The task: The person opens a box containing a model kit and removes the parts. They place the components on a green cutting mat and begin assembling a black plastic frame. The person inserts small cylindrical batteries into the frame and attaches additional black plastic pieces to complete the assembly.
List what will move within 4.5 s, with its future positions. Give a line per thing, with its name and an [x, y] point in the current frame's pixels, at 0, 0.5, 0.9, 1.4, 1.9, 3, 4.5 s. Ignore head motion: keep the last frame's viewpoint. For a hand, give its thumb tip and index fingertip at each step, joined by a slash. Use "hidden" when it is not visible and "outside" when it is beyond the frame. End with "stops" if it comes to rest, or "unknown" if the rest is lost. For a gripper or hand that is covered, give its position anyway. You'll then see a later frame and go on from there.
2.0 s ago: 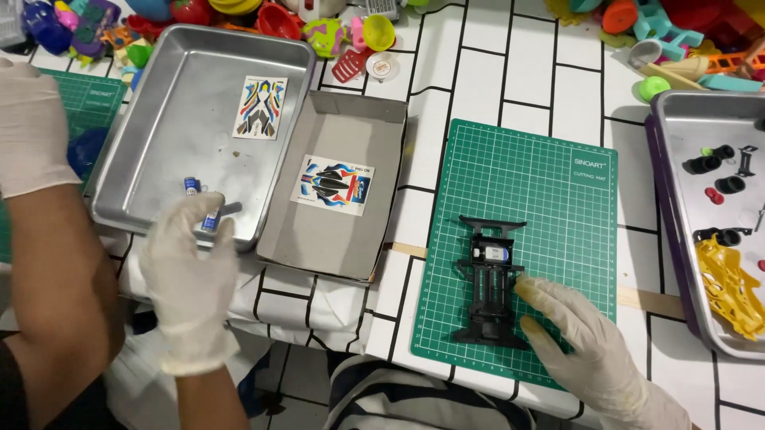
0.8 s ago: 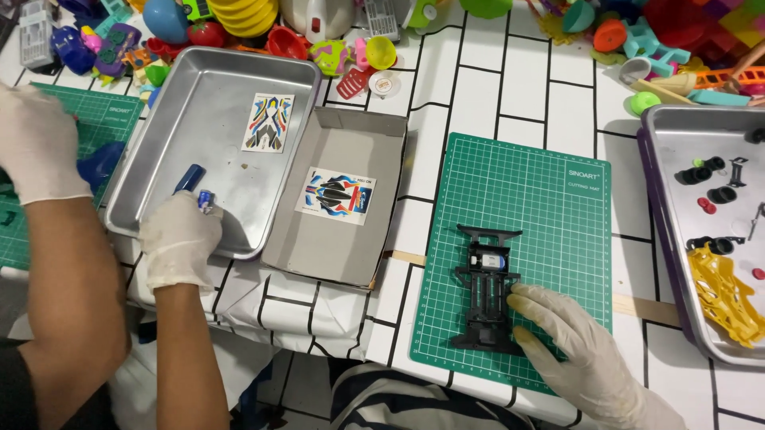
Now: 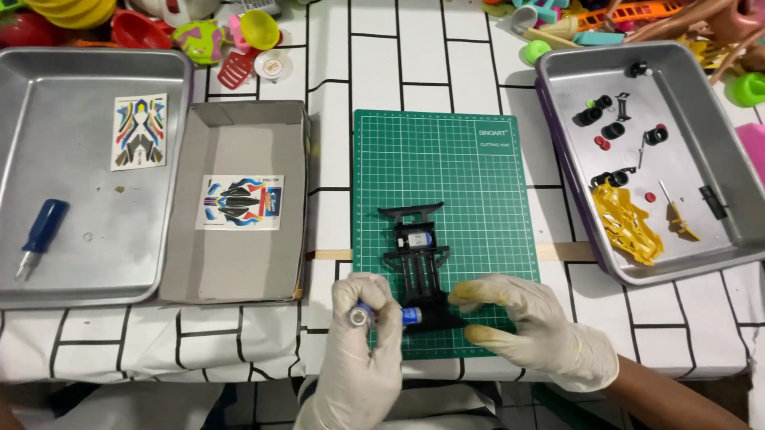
blue and white battery: [406, 317] [469, 321] [468, 272] [442, 264] [432, 271] [424, 270] hidden
blue and white battery: [360, 315] [402, 354] [395, 318] [402, 307] [404, 308] [405, 309] [442, 278]
left hand: [381, 318]/[379, 317] [447, 334]/[412, 354] [447, 336]/[392, 318] [449, 331]/[397, 312] [450, 331]/[399, 307] [449, 334]/[398, 300] [443, 332]/[391, 248]
right hand: [465, 325]/[461, 289] [477, 325]/[477, 308] [476, 271]/[464, 262] [443, 266]/[440, 245] [433, 268]/[433, 250] [424, 280]/[423, 249] [438, 279]/[435, 270]

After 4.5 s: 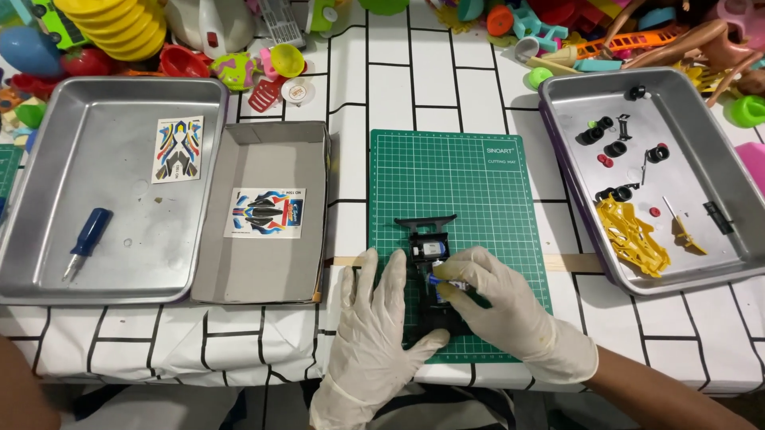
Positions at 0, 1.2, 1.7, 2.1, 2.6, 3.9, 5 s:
black toy car chassis: [430, 281] [428, 281] [434, 283] [420, 290] [426, 290] [413, 304] [412, 304]
blue and white battery: hidden [437, 272] [441, 278] [409, 281] [417, 280] [406, 297] [406, 298]
blue and white battery: [447, 283] [425, 278] [428, 278] [421, 275] [428, 274] [419, 295] [418, 297]
left hand: [449, 338]/[400, 256] [450, 350]/[403, 262] [430, 340]/[363, 247] [410, 303]/[362, 246] [405, 276]/[386, 233] [394, 273]/[384, 252] [393, 275]/[380, 254]
right hand: [444, 286]/[440, 277] [427, 306]/[418, 299] [416, 295]/[448, 243] [481, 272]/[425, 239] [426, 276]/[438, 216] [418, 294]/[418, 262] [416, 294]/[415, 267]

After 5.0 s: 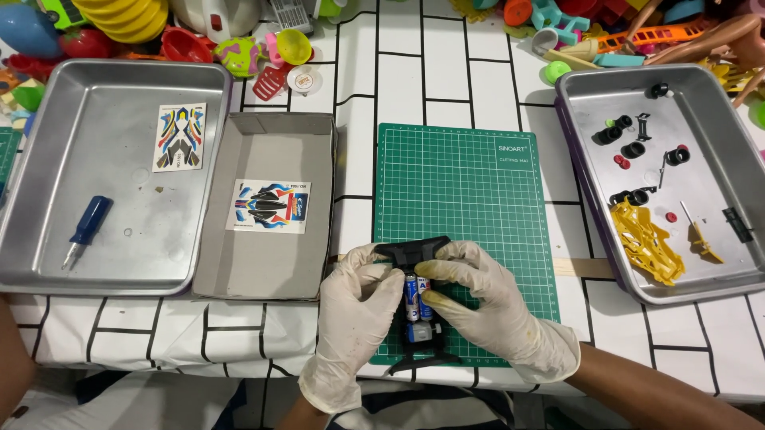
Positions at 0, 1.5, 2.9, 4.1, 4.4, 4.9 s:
black toy car chassis: [418, 306] [443, 287] [443, 293] [444, 288] [440, 289] [453, 289]
blue and white battery: [411, 299] [435, 276] [432, 278] [115, 253] [109, 262] [109, 262]
blue and white battery: [424, 297] [447, 272] [449, 275] [149, 251] [129, 255] [129, 255]
left hand: [399, 274]/[386, 251] [455, 305]/[428, 240] [443, 282]/[442, 259] [146, 234]/[104, 226] [392, 282]/[381, 268] [436, 259]/[418, 241]
right hand: [422, 295]/[422, 268] [454, 285]/[443, 248] [462, 278]/[461, 267] [463, 250]/[455, 244] [453, 258]/[450, 247] [465, 265]/[468, 251]

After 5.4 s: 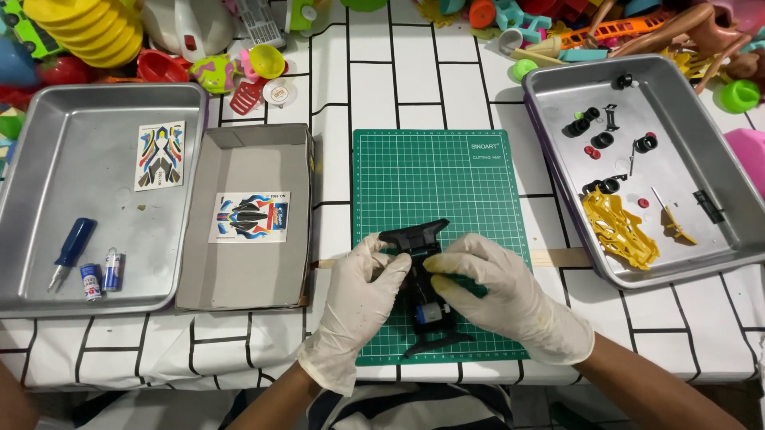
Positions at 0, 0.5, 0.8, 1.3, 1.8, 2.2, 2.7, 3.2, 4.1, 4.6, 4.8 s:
black toy car chassis: [426, 289] [424, 289] [423, 285] [416, 283] [420, 294] [415, 297] [413, 301] [416, 306] [412, 307] stops
left hand: [402, 261]/[402, 250] [408, 256]/[408, 246] [405, 256]/[406, 247] [402, 259]/[399, 243] [407, 265]/[407, 259] [400, 267]/[402, 262] [399, 264]/[391, 260] [401, 267]/[392, 277] [395, 270]/[391, 275] [391, 273]/[386, 269] [392, 272]/[386, 268]
right hand: [432, 273]/[428, 269] [425, 298]/[443, 305] [427, 289]/[432, 286] [426, 268]/[431, 267] [428, 265]/[433, 274] [422, 272]/[428, 269] [446, 256]/[449, 247] [715, 187]/[711, 170] [620, 140]/[610, 124] [639, 203]/[624, 167] [635, 219]/[623, 188]

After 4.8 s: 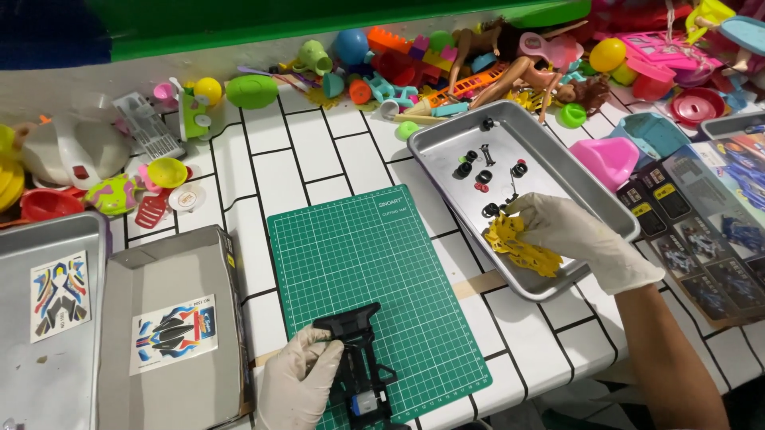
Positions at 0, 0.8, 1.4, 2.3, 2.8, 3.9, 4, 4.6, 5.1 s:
yellow car body shell: [521, 245] [561, 194] [537, 206] [537, 206] [537, 206] [589, 158] [590, 155] [541, 231] [538, 235]
right hand: [527, 235]/[511, 211] [571, 185]/[575, 151] [557, 209]/[551, 181] [494, 187]/[479, 169] [534, 178]/[528, 162] [602, 148]/[612, 130] [603, 144]/[617, 126] [522, 191]/[511, 190] [530, 160]/[512, 144]

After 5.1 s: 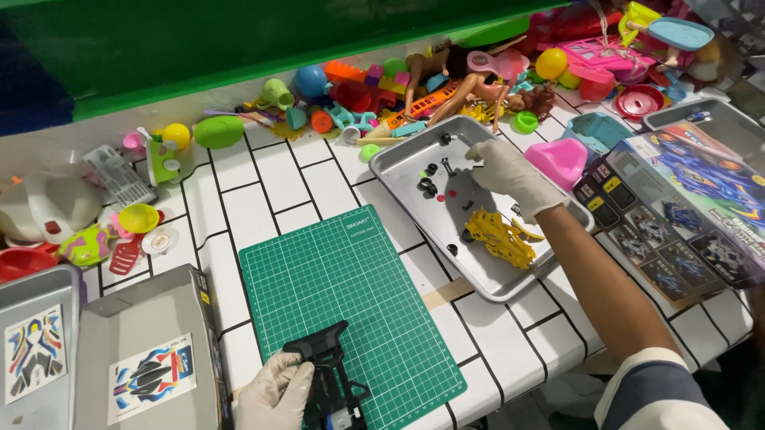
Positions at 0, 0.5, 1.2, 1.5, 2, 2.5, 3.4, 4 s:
black toy car chassis: [331, 383] [332, 386] [331, 382] [331, 384] [331, 385] [338, 390] [333, 406] [331, 411]
small black plastic brace: [447, 167] [447, 167] [463, 164] [470, 162] [480, 160] [475, 163] [466, 168] [466, 168]
left hand: [309, 365]/[302, 362] [310, 365]/[303, 361] [311, 365]/[305, 362] [310, 368]/[302, 362] [310, 367]/[302, 362] [313, 368]/[310, 364] [315, 372]/[313, 375] [315, 374]/[314, 373]
right hand: [485, 171]/[467, 157] [432, 194]/[424, 180] [480, 168]/[466, 162] [472, 172]/[463, 159] [491, 176]/[479, 173] [443, 196]/[437, 179] [332, 366]/[322, 364] [331, 367]/[313, 367]

